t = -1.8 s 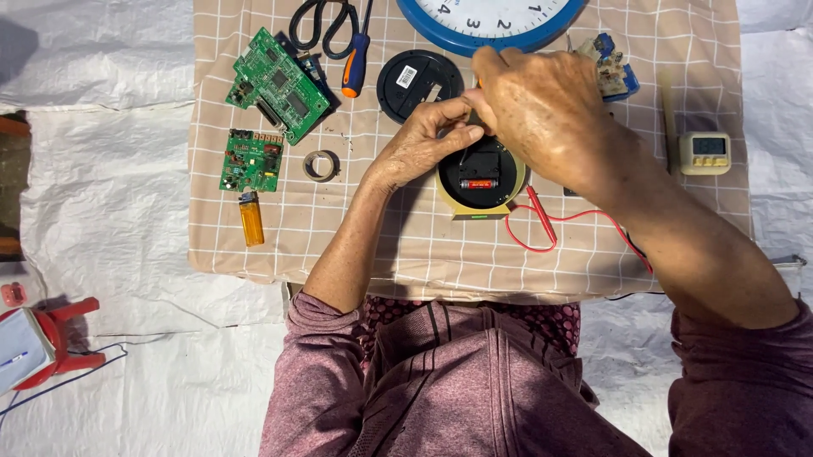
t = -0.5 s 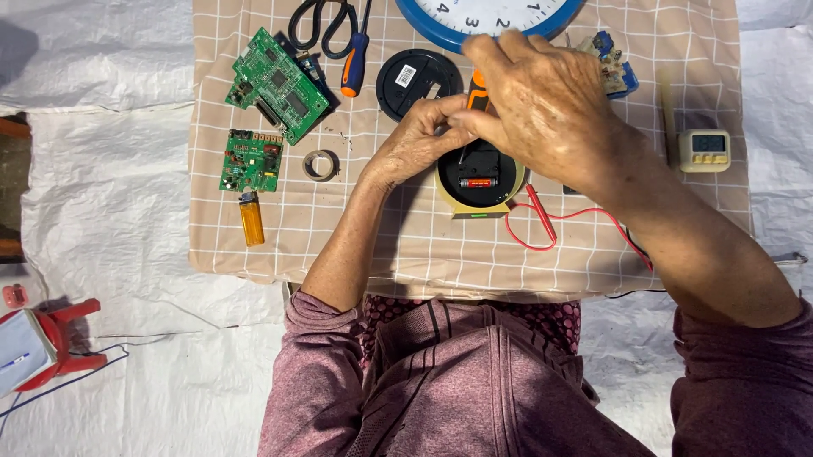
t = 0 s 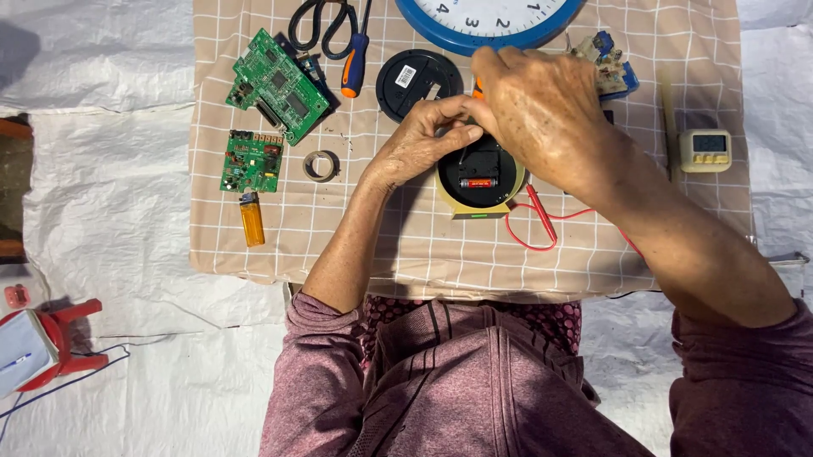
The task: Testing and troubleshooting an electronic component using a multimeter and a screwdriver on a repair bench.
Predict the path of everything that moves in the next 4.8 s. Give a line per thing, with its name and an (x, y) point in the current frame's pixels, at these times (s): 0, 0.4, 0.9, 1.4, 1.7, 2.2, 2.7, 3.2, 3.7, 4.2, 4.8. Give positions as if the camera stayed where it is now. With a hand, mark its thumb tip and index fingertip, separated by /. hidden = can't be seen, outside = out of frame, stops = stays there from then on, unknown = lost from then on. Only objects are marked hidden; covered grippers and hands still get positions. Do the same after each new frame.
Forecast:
orange and black screwdriver: (475, 112) (471, 113) (578, 94) (578, 216) (573, 232) (552, 237) (548, 242) (545, 247) (610, 196) (559, 117) (479, 122)
left hand: (483, 129)/(496, 130) (480, 132)/(487, 135) (437, 131)/(435, 136) (452, 159)/(456, 159) (460, 148)/(464, 154) (471, 152)/(465, 157) (471, 153)/(466, 159) (467, 150)/(461, 155) (453, 132)/(455, 126) (424, 157)/(429, 146) (430, 170)/(438, 158)
right hand: (456, 103)/(498, 84) (450, 103)/(485, 81) (657, 68)/(652, 90) (607, 235)/(585, 226) (592, 245)/(573, 236) (571, 244)/(552, 234) (568, 245)/(550, 237) (567, 248)/(548, 237) (657, 208)/(636, 201) (578, 97)/(591, 88) (472, 106)/(498, 94)

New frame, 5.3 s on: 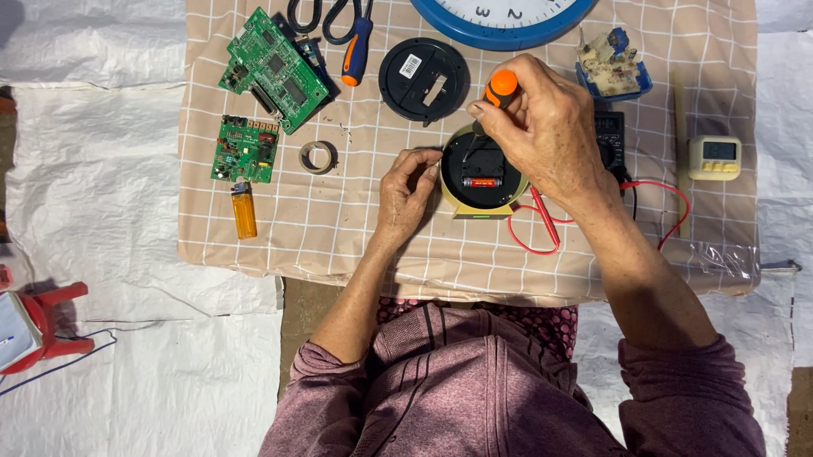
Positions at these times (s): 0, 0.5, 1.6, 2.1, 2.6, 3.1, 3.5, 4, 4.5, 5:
left hand: (432, 168)/(440, 155) (432, 169)/(440, 155) (431, 169)/(439, 153) (432, 169)/(440, 154) (424, 159)/(432, 146) (477, 139)/(488, 125) (480, 129)/(496, 119) (482, 126)/(501, 112) (488, 128)/(500, 129) (485, 127)/(503, 110)
right hand: (477, 105)/(501, 93) (473, 104)/(496, 94) (466, 102)/(494, 95) (463, 101)/(492, 95) (476, 122)/(479, 80) (449, 118)/(468, 73) (465, 94)/(492, 66) (501, 103)/(481, 84) (454, 96)/(510, 80) (490, 101)/(470, 78)

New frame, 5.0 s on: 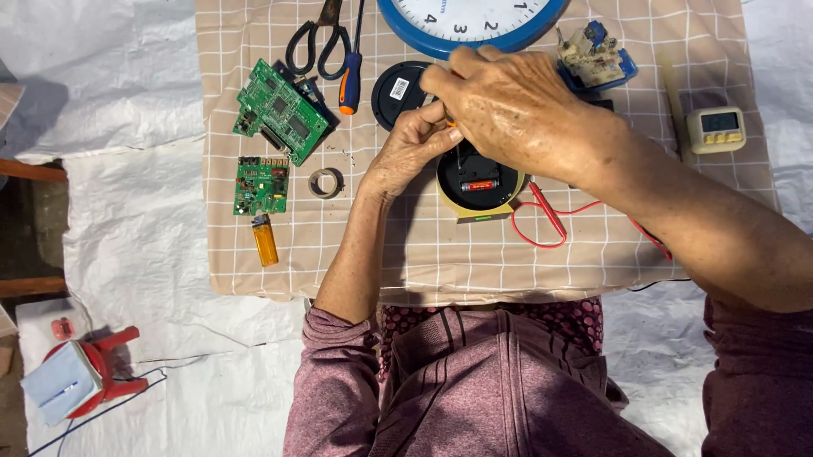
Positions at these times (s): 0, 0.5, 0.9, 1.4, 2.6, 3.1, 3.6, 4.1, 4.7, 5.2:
left hand: (464, 132)/(480, 114) (460, 133)/(471, 125) (459, 131)/(477, 118) (459, 130)/(476, 106) (455, 135)/(468, 136) (461, 133)/(477, 122) (460, 133)/(448, 147) (459, 136)/(472, 134) (458, 137)/(469, 135) (457, 137)/(472, 123)
right hand: (466, 107)/(444, 90) (417, 112)/(469, 84) (433, 88)/(457, 72) (454, 120)/(424, 82) (419, 111)/(463, 83) (445, 110)/(456, 90) (467, 120)/(439, 93) (475, 122)/(422, 98) (480, 118)/(443, 103) (470, 106)/(460, 91)

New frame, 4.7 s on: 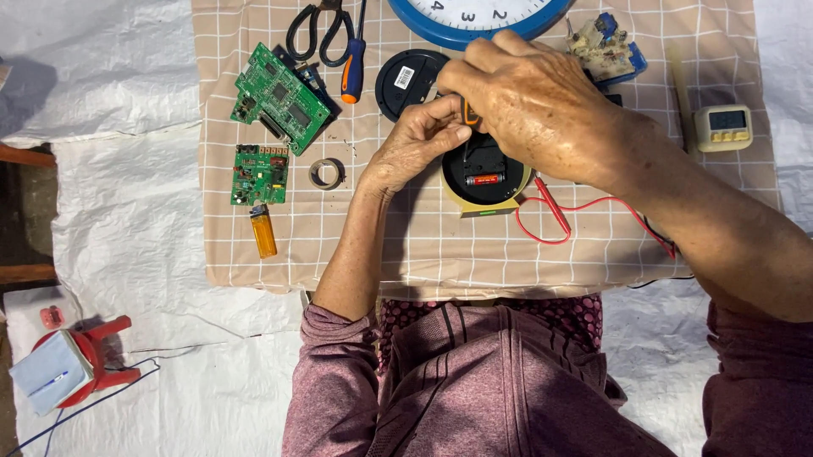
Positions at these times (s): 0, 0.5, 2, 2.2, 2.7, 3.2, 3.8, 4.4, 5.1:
orange and black screwdriver: (470, 116) (469, 113) (535, 89) (565, 83) (588, 87) (606, 102) (614, 106) (566, 104) (478, 114)
left hand: (470, 129)/(481, 128) (469, 130)/(485, 116) (466, 122)/(474, 109) (455, 157)/(460, 146) (469, 148)/(467, 151) (460, 149)/(465, 153) (458, 140)/(468, 139) (441, 129)/(440, 124) (422, 132)/(424, 129)
right hand: (492, 111)/(456, 93) (482, 98)/(474, 82) (537, 59)/(546, 32) (584, 38)/(593, 27) (619, 41)/(625, 29) (645, 55)/(644, 45) (652, 59)/(654, 49) (579, 67)/(598, 47) (471, 96)/(481, 70)

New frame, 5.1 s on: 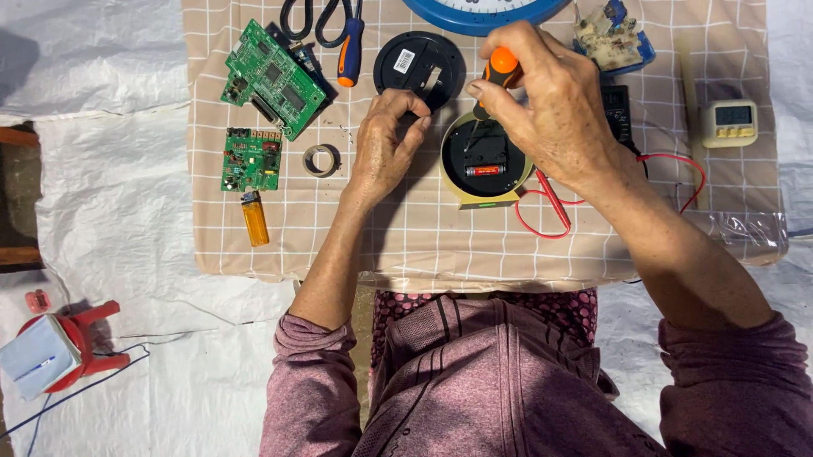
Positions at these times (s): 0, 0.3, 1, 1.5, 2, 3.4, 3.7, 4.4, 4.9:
orange and black screwdriver: (485, 104) (480, 106) (479, 105) (478, 106) (478, 107) (487, 109) (484, 101) (475, 103) (470, 98)
left hand: (424, 121)/(426, 118) (425, 120)/(428, 119) (429, 120)/(433, 118) (430, 120)/(434, 119) (433, 120)/(436, 117) (491, 120)/(505, 103) (487, 116)/(503, 104) (478, 117)/(487, 118) (476, 119)/(496, 104)
right hand: (477, 84)/(491, 57) (467, 87)/(484, 61) (465, 88)/(480, 60) (464, 87)/(481, 57) (462, 89)/(478, 57) (471, 81)/(511, 64) (467, 80)/(518, 57) (451, 76)/(502, 53) (497, 99)/(461, 78)

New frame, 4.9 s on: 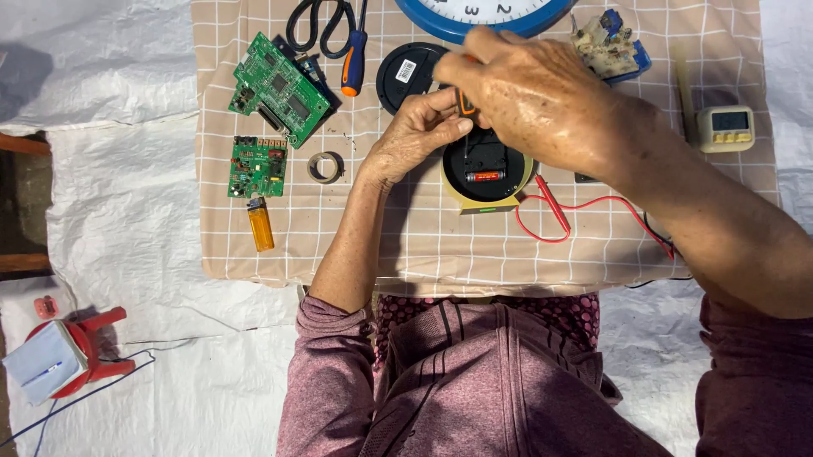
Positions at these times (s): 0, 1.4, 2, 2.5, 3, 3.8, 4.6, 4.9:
left hand: (472, 124)/(492, 110) (469, 129)/(487, 114) (467, 130)/(481, 121) (468, 126)/(474, 127) (470, 129)/(476, 129) (469, 129)/(470, 130) (474, 130)/(458, 139) (476, 129)/(492, 119)
right hand: (493, 105)/(458, 84) (478, 108)/(437, 85) (416, 117)/(465, 59) (419, 112)/(476, 62) (426, 99)/(479, 67) (439, 124)/(465, 65) (444, 113)/(477, 67) (455, 122)/(441, 59)

